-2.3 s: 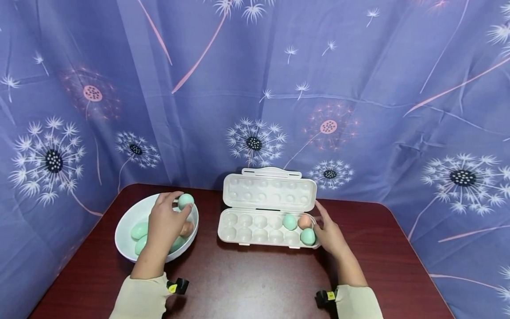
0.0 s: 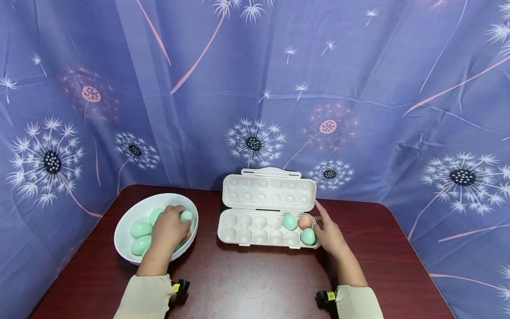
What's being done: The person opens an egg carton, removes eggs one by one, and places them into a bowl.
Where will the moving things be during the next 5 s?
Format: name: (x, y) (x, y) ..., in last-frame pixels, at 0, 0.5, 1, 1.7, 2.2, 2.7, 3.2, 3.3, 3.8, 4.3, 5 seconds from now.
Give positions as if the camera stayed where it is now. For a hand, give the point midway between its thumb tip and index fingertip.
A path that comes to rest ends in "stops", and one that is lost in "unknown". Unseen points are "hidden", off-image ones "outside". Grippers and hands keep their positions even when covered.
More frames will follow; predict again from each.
left hand: (187, 215) (189, 216) (188, 210) (209, 204) (233, 210) (263, 219) (284, 225) (287, 227) (300, 234) (306, 235) (314, 233)

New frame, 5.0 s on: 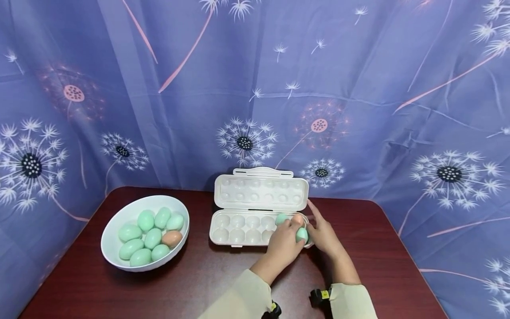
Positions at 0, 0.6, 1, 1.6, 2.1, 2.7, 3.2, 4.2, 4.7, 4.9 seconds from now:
mint green egg: (301, 236) (301, 235) (302, 235) (299, 233) (290, 232) (269, 225) (247, 218) (200, 209) (175, 208) (168, 213)
left hand: (306, 232) (306, 232) (306, 233) (304, 233) (297, 231) (274, 224) (253, 217) (204, 206) (177, 205) (172, 209)

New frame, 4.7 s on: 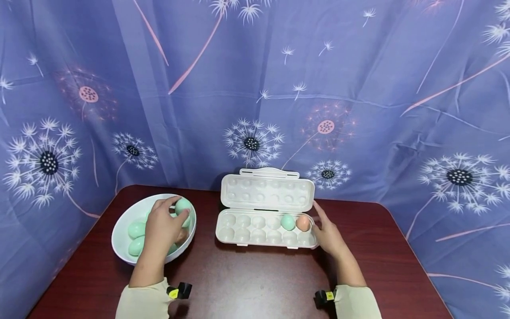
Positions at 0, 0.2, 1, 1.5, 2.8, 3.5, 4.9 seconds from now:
mint green egg: (182, 206) (176, 211) (170, 221) (170, 221) hidden (169, 224) (169, 224)
left hand: (185, 204) (180, 208) (173, 218) (173, 219) (180, 199) (230, 203) (286, 214)

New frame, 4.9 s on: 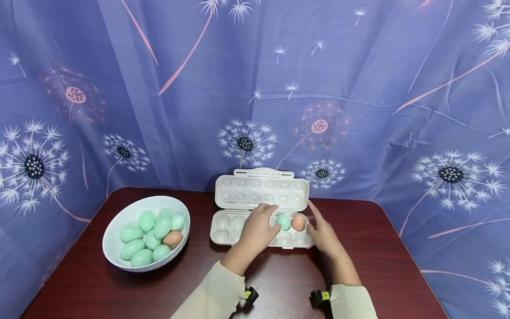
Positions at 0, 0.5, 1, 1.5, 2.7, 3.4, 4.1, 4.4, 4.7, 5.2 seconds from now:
mint green egg: (283, 222) (284, 222) (285, 222) (285, 222) (272, 214) (252, 209) (223, 207) (208, 206) (189, 206) (161, 205)
left hand: (281, 215) (287, 218) (288, 220) (288, 221) (277, 214) (256, 209) (227, 206) (212, 203) (193, 203) (166, 201)

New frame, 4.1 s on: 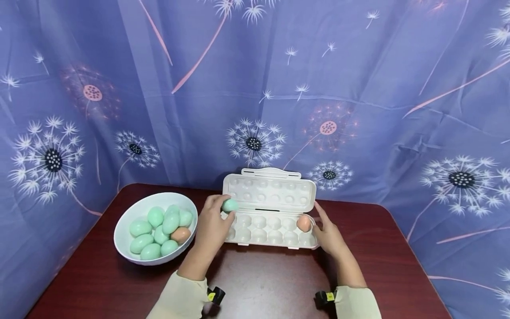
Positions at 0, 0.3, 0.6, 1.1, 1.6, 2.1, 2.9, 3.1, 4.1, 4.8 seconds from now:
mint green egg: (230, 206) (216, 204) (198, 203) (170, 201) (155, 209) (153, 215) (153, 218) stops
left hand: (234, 204) (220, 201) (202, 200) (176, 197) (158, 205) (155, 212) (156, 217) (156, 216) (155, 208) (183, 195)

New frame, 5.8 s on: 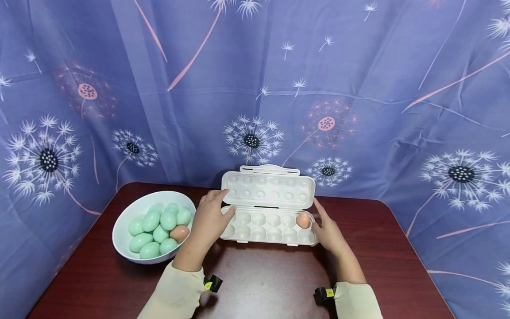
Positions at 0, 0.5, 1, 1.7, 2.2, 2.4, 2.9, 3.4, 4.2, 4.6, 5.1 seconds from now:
brown egg: (303, 220) (303, 220) (303, 220) (303, 220) (305, 219) (305, 219) (305, 221) (305, 221) (299, 218) (286, 217) (263, 214)
left hand: (234, 199) (265, 205) (288, 214) (306, 219) (308, 221) (308, 221) (308, 223) (309, 220) (304, 218) (291, 217) (270, 215)

